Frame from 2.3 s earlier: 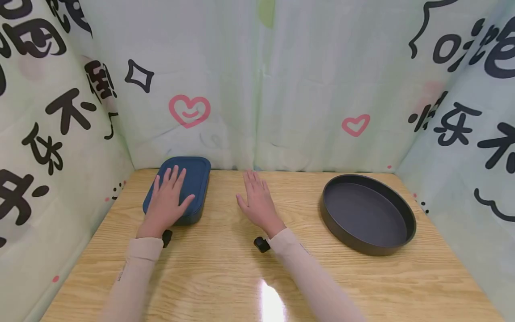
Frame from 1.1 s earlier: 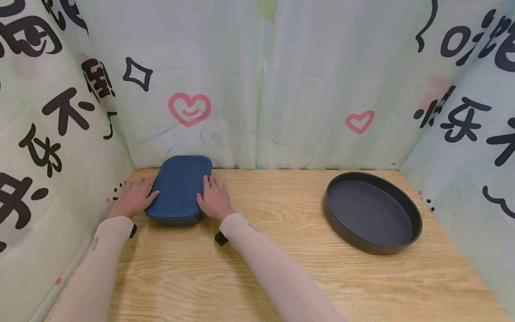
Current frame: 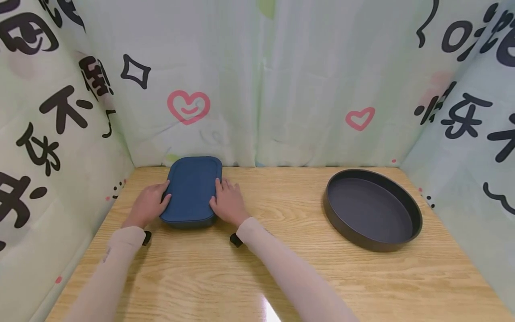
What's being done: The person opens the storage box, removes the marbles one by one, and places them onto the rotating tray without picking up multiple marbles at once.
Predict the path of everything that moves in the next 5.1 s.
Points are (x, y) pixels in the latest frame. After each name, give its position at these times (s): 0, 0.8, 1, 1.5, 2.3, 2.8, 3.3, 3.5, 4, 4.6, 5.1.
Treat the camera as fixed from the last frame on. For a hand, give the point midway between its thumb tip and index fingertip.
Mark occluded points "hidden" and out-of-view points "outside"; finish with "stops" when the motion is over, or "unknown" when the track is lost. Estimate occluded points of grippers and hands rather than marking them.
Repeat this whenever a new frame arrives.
blue storage box: (192, 199) (218, 206) (225, 207) (238, 208) (251, 208) (253, 209) stops
blue box lid: (192, 189) (218, 197) (224, 199) (238, 201) (251, 202) stops
left hand: (179, 187) (205, 196) (210, 197) (224, 198) (237, 199) (238, 199) (240, 200) (250, 205) (273, 234) stops
right hand: (223, 186) (249, 194) (255, 196) (269, 199) unknown

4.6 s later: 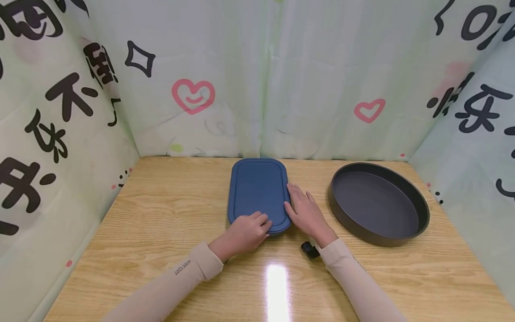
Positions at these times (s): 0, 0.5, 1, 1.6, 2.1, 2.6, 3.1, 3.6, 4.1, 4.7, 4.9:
blue box lid: (259, 195) (259, 195) (260, 194) (261, 195) (261, 192) (259, 191) (259, 186) (252, 177) (233, 163) (191, 164) (183, 168)
left hand: (277, 227) (276, 228) (277, 228) (278, 229) (278, 225) (275, 218) (272, 206) (255, 194) (220, 174) (174, 170) (167, 174)

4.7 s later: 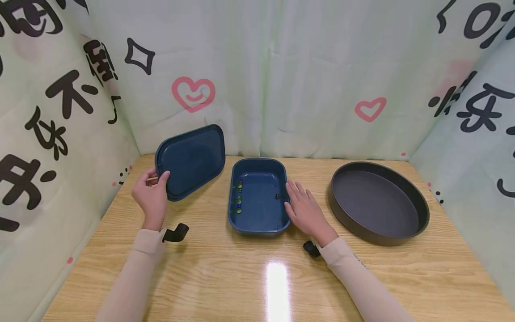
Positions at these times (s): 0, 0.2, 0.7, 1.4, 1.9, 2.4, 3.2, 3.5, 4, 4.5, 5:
blue box lid: (191, 162) (183, 166) (174, 170) (177, 182) (180, 186) stops
left hand: (174, 168) (167, 172) (156, 177) (159, 196) (159, 206) (154, 202) (229, 186) (243, 191) unknown

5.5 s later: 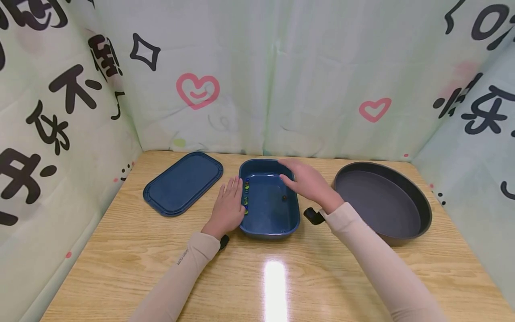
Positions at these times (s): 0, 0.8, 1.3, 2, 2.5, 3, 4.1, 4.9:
blue marble: (248, 180) (248, 180) (248, 180) (246, 179) (246, 178) (249, 173) (269, 153) (339, 147)
right hand: (284, 170) (260, 169) (256, 175) (254, 178) (254, 178) (256, 174) (275, 154) (343, 150)

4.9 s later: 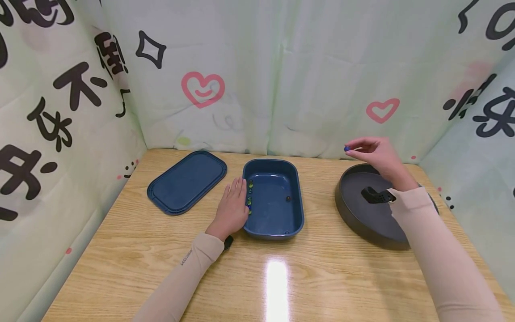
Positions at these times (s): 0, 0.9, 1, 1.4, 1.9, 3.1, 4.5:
blue marble: (347, 148) (383, 172) (383, 174) (383, 183) (386, 188) stops
right hand: (350, 151) (384, 172) (385, 174) (385, 184) (387, 189) (390, 183) (314, 147)

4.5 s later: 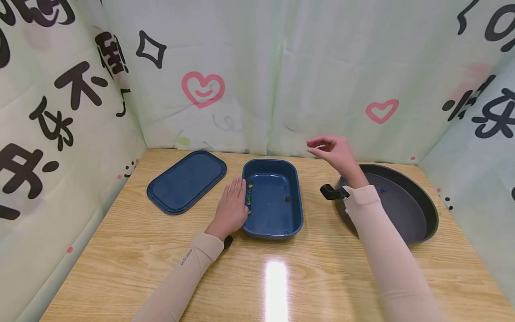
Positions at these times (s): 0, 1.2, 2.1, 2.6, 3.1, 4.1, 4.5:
dark red marble: (250, 182) (250, 182) (250, 182) (250, 182) (250, 181) (270, 158) (279, 155)
right hand: (313, 147) (262, 167) (257, 179) (257, 181) (258, 180) (275, 159) (285, 155)

